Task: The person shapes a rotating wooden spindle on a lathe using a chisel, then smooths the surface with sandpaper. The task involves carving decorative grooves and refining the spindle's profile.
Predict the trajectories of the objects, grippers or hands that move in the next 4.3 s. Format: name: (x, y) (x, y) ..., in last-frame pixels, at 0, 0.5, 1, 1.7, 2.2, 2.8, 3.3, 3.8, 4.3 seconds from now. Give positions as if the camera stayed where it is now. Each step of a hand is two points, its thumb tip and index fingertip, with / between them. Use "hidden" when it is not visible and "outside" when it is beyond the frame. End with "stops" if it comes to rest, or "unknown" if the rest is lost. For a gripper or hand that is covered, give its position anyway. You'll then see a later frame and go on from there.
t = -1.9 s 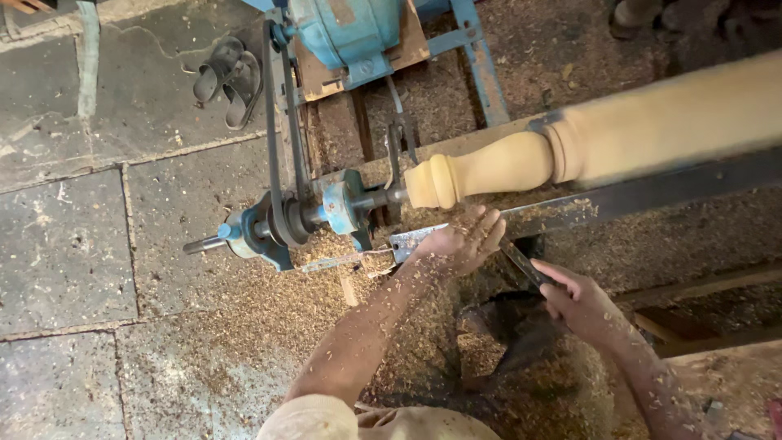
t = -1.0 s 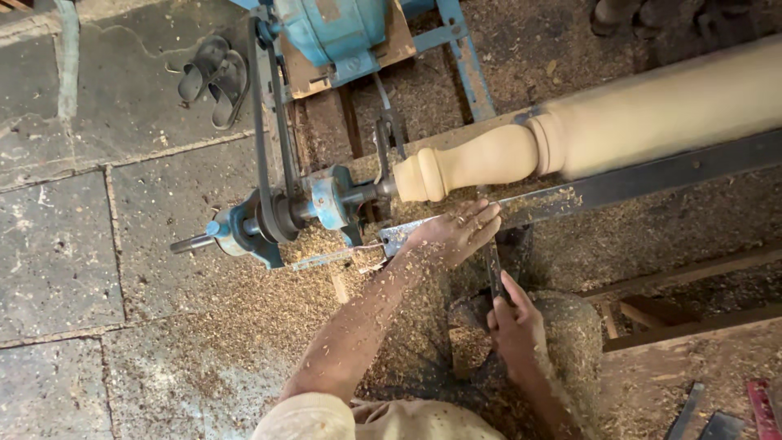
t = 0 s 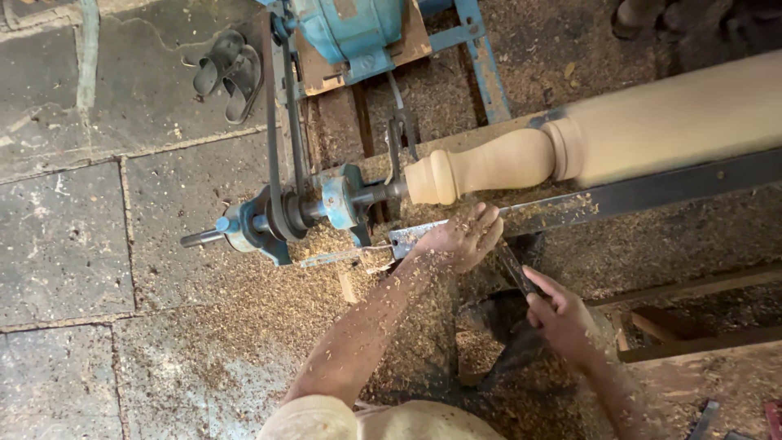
long dark steel turning chisel: (513, 265) (520, 264) (517, 265) (522, 271) (470, 277) (462, 275) (463, 275) stops
left hand: (484, 243)/(497, 221) (487, 240)/(494, 217) (498, 236)/(532, 219) (492, 238)/(521, 221) (440, 246)/(466, 227) (443, 241)/(457, 220) (443, 240)/(457, 221) (447, 237)/(455, 220) (448, 235)/(451, 218)
right hand: (529, 300)/(528, 267) (539, 290)/(532, 261) (512, 304)/(522, 278) (531, 318)/(537, 289) (474, 315)/(480, 288) (462, 312)/(471, 286) (466, 311)/(475, 284) (470, 309)/(477, 281) (474, 305)/(479, 276)

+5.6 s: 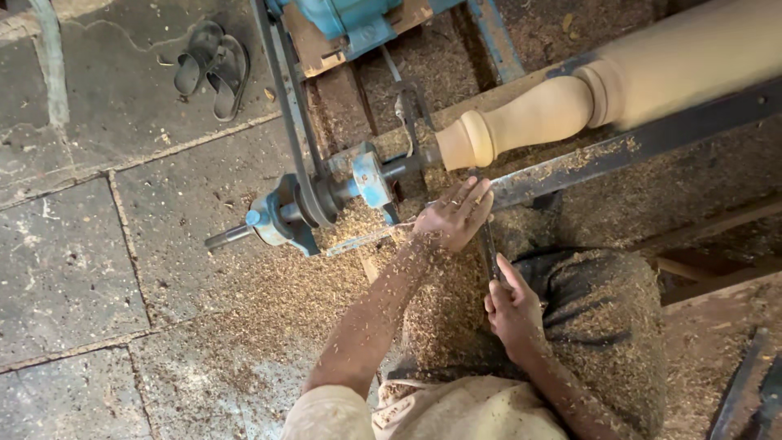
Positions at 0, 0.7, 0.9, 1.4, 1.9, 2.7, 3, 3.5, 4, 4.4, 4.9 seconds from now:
long dark steel turning chisel: (490, 249) (494, 251) (494, 247) (497, 248) (501, 243) (507, 237) (508, 235) (503, 239) (495, 245) (500, 238) (480, 254)
left hand: (490, 219)/(490, 195) (478, 216)/(488, 194) (481, 216)/(487, 196) (484, 209)/(484, 193) (484, 210)/(482, 190) (486, 211)/(482, 187) (482, 210)/(483, 187) (483, 213)/(478, 187) (488, 217)/(475, 190) (482, 213)/(473, 190) (489, 224)/(485, 198)
right hand: (490, 286)/(496, 258) (502, 284)/(507, 256) (504, 283)/(507, 256) (507, 282)/(509, 252) (512, 277)/(512, 248) (526, 270)/(521, 238) (530, 267)/(523, 235) (521, 273)/(518, 243) (504, 278)/(503, 249) (519, 269)/(515, 240) (483, 290)/(489, 260)

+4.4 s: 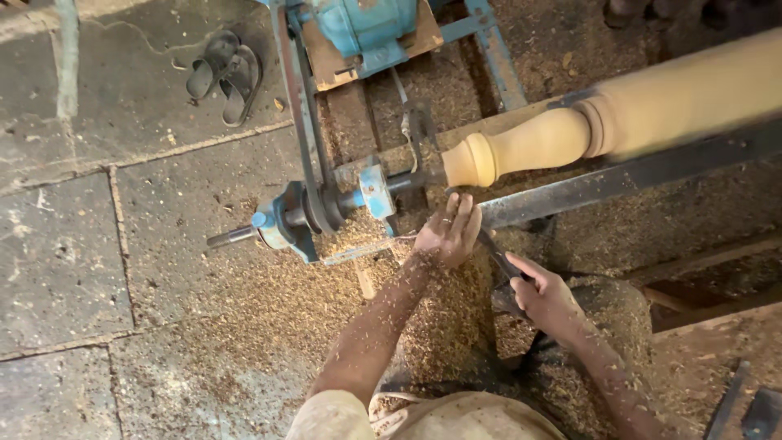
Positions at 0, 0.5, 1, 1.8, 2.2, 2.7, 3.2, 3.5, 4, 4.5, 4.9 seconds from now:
long dark steel turning chisel: (497, 254) (478, 269) (480, 267) (488, 261) (489, 260) (494, 259) (496, 255) (492, 260) (484, 262) (490, 261) (511, 265)
right hand: (516, 286)/(512, 258) (480, 304)/(486, 276) (482, 304)/(491, 275) (494, 298)/(499, 269) (499, 297)/(504, 266) (505, 291)/(506, 261) (512, 290)/(509, 258) (504, 295)/(507, 265) (488, 298)/(493, 269) (502, 293)/(500, 263) (533, 294)/(527, 263)

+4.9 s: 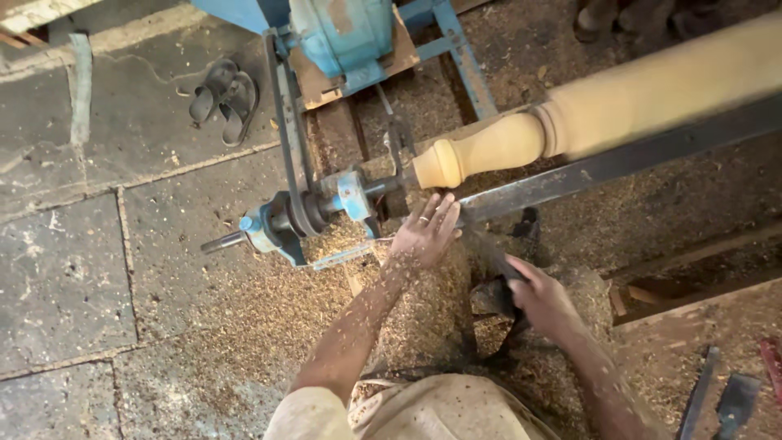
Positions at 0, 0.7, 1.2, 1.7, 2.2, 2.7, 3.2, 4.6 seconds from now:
long dark steel turning chisel: (494, 255) (605, 341) (605, 341) (605, 341) (605, 341) (605, 341) (605, 341) (601, 383)
narrow flat steel chisel: (698, 394) (671, 353) (702, 369) (493, 250) (490, 225) (490, 223) (485, 236) (659, 397)
left hand: (460, 232)/(454, 201) (454, 263)/(447, 234) (450, 218)/(420, 184) (445, 251)/(485, 230) (454, 241)/(479, 210) (453, 243)/(477, 209) (443, 256)/(478, 219) (437, 186)/(429, 155)
right hand: (515, 282)/(510, 254) (621, 388)/(622, 385) (660, 400)/(660, 408) (506, 284)/(501, 284) (509, 268)/(502, 248) (510, 268)/(503, 246) (493, 284)/(500, 259) (580, 422)/(585, 411)

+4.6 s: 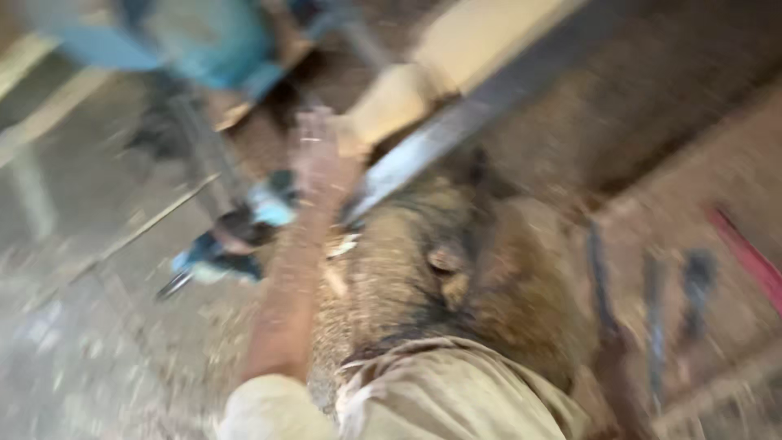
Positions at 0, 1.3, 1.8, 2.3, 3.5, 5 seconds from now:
long dark steel turning chisel: (600, 287) (415, 198) (413, 205) (412, 204) (412, 213) (421, 205)
left hand: (363, 146)/(341, 117) (395, 195)/(396, 167) (399, 193)/(399, 166) (394, 192)/(396, 165) (389, 205)/(405, 164) (407, 195)/(412, 165)
right hand: (593, 328)/(596, 315) (454, 231)/(447, 202) (449, 234)/(444, 204) (447, 236)/(442, 205) (434, 249)/(439, 222) (455, 232)/(452, 201)

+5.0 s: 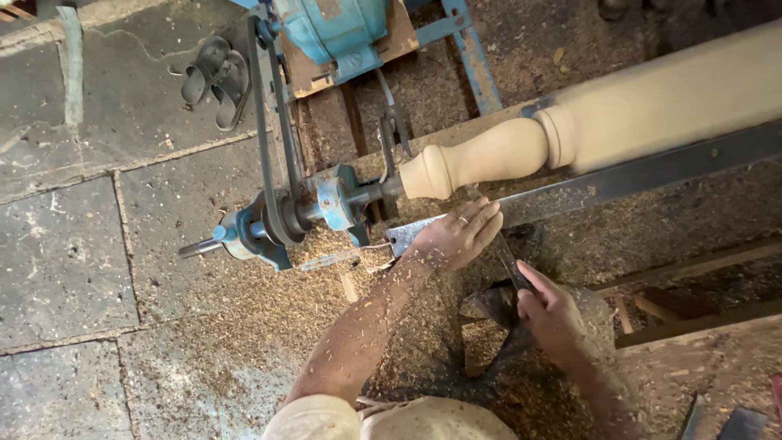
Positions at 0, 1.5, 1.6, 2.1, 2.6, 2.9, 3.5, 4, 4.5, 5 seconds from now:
long dark steel turning chisel: (508, 260) (534, 239) (534, 241) (506, 259) (513, 259) (515, 255) (516, 259) (521, 257) (524, 256) (528, 253)
left hand: (479, 240)/(498, 214) (491, 241)/(499, 209) (481, 239)/(498, 211) (494, 237)/(522, 215) (503, 228)/(537, 213) (504, 231)/(531, 210) (506, 232)/(519, 210) (506, 227)/(512, 209) (512, 231)/(510, 209) (518, 231)/(506, 205)
right hand: (520, 294)/(522, 261) (555, 262)/(538, 228) (558, 265)/(548, 235) (502, 300)/(515, 271) (509, 298)/(522, 272) (513, 296)/(524, 270) (521, 299)/(528, 269) (531, 296)/(533, 264) (540, 293)/(541, 258) (545, 289)/(546, 253)

